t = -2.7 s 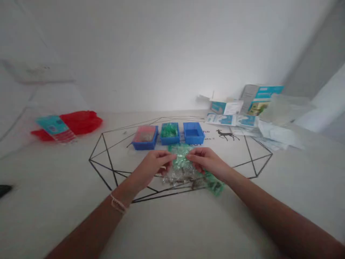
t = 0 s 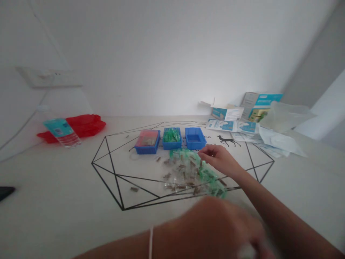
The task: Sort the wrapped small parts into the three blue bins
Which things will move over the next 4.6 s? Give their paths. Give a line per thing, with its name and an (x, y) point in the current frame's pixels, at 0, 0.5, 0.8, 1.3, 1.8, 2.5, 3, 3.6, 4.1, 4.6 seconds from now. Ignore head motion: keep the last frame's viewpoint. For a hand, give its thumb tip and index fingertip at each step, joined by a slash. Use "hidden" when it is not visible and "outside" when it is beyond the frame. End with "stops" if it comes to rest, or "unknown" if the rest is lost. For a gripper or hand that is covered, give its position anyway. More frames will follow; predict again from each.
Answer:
small green wrapped packet: (208, 176) (205, 172) (205, 168) (185, 163) (181, 164) (182, 162) (186, 158) (174, 156) (170, 136) hidden
right hand: (198, 154)/(199, 157) (206, 180)/(204, 170) (198, 171)/(206, 170) (186, 159)/(190, 162) (183, 163)/(188, 165) (188, 164)/(187, 162) (188, 156)/(193, 162) (186, 158)/(190, 163) (187, 161)/(189, 165) (192, 154)/(195, 158)

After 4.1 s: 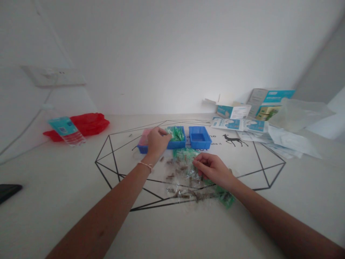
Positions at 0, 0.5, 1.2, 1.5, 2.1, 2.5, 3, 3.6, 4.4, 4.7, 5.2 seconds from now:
small green wrapped packet: hidden hidden (209, 161) (211, 156) (191, 164) (189, 163) (190, 162) (191, 163) (171, 134) (179, 135) hidden
left hand: (169, 136)/(166, 133) (180, 138)/(181, 141) (186, 163)/(187, 164) (185, 164)/(186, 166) (190, 163)/(186, 166) (186, 160)/(180, 164) (185, 154)/(183, 159) (189, 163)/(184, 162) (169, 132)/(169, 133) (180, 132)/(178, 138) (184, 136)/(180, 141)
right hand: (192, 161)/(194, 166) (198, 154)/(200, 159) (207, 162)/(202, 155) (208, 156)/(211, 156) (195, 170)/(198, 159) (195, 160)/(196, 162) (195, 163)/(195, 160) (194, 160)/(194, 156) (194, 162)/(195, 162) (194, 161)/(195, 162) (204, 152)/(204, 154)

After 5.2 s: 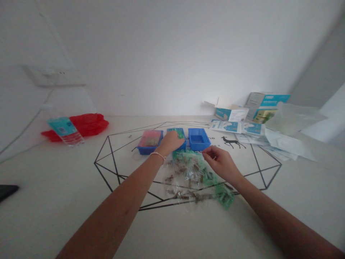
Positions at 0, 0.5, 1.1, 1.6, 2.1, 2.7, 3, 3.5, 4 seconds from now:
small green wrapped packet: hidden hidden (196, 164) (193, 160) (190, 161) (189, 159) (191, 163) (168, 139) (179, 136)
left hand: (184, 138)/(180, 143) (179, 150)/(178, 145) (192, 172)/(185, 174) (189, 160)/(188, 161) (188, 160)/(181, 164) (185, 166)/(185, 158) (190, 163)/(184, 165) (167, 138)/(165, 139) (177, 136)/(177, 132)
right hand: (203, 154)/(203, 155) (204, 162)/(197, 158) (197, 162)/(200, 161) (198, 157)/(197, 154) (196, 159)/(198, 162) (196, 162)/(195, 157) (193, 162)/(195, 166) (192, 163)/(194, 167) (193, 164)/(193, 168)

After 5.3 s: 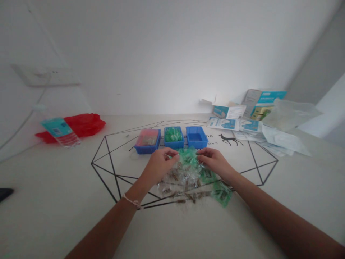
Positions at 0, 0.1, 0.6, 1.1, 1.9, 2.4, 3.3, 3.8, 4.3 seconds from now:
small green wrapped packet: (191, 155) (192, 152) (188, 158) (186, 157) (185, 157) (164, 138) (174, 134) hidden hidden
left hand: (179, 155)/(179, 156) (180, 155)/(179, 156) (186, 158)/(183, 162) (183, 159)/(182, 155) (183, 154)/(178, 158) (163, 138)/(160, 137) (176, 135)/(174, 136) (170, 131)/(166, 125) (181, 159)/(180, 158)
right hand: (197, 157)/(197, 154) (198, 153)/(199, 151) (192, 155)/(197, 162) (191, 161)/(191, 160) (191, 156)/(193, 161) (190, 160)/(192, 165) (192, 160)/(192, 165) (196, 162)/(188, 159) (195, 158)/(194, 156)

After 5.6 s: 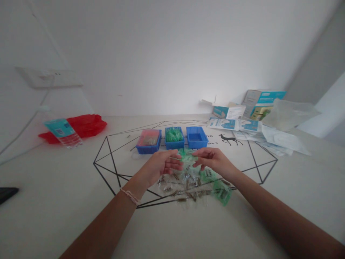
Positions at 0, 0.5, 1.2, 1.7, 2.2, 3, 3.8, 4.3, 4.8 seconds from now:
small green wrapped packet: (188, 158) (186, 158) (166, 142) (167, 134) (171, 134) hidden hidden hidden hidden
small green wrapped packet: hidden hidden hidden hidden hidden hidden (196, 151) (188, 160) (187, 160)
left hand: (182, 152)/(180, 158) (182, 159)/(180, 158) (162, 141)/(160, 146) (163, 135)/(164, 136) (170, 134)/(168, 138) (171, 141)/(172, 138) (184, 156)/(184, 156) (185, 158)/(179, 163) (184, 158)/(183, 158)
right hand: (194, 158)/(193, 157) (195, 158)/(190, 155) (193, 157)/(193, 161) (193, 159)/(192, 163) (192, 160)/(192, 165) (198, 161)/(190, 153) (195, 154)/(196, 149) (193, 154)/(199, 162) (192, 157)/(193, 161)

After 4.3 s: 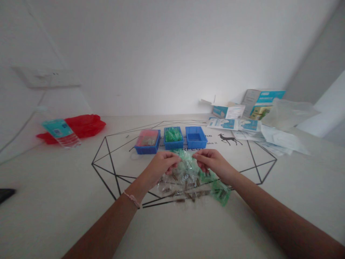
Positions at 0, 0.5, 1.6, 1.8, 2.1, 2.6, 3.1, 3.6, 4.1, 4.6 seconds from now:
small green wrapped packet: (186, 160) (185, 161) (159, 137) (161, 133) (166, 133) (167, 134) (166, 134) hidden hidden hidden
small green wrapped packet: hidden hidden hidden hidden hidden hidden (195, 168) (196, 165) (189, 154) (187, 158)
left hand: (183, 159)/(177, 164) (182, 158)/(182, 158) (159, 141)/(158, 142) (161, 137)/(162, 140) (165, 136)/(163, 132) (164, 137)/(167, 139) (163, 139)/(164, 133) unknown
right hand: (191, 155)/(197, 162) (191, 157)/(192, 161) (191, 160)/(189, 161) (190, 161)/(189, 162) (188, 162)/(188, 165) (187, 165)/(189, 169) (198, 159)/(194, 160) (196, 160)/(197, 161) (195, 154)/(197, 155) (191, 159)/(194, 159)

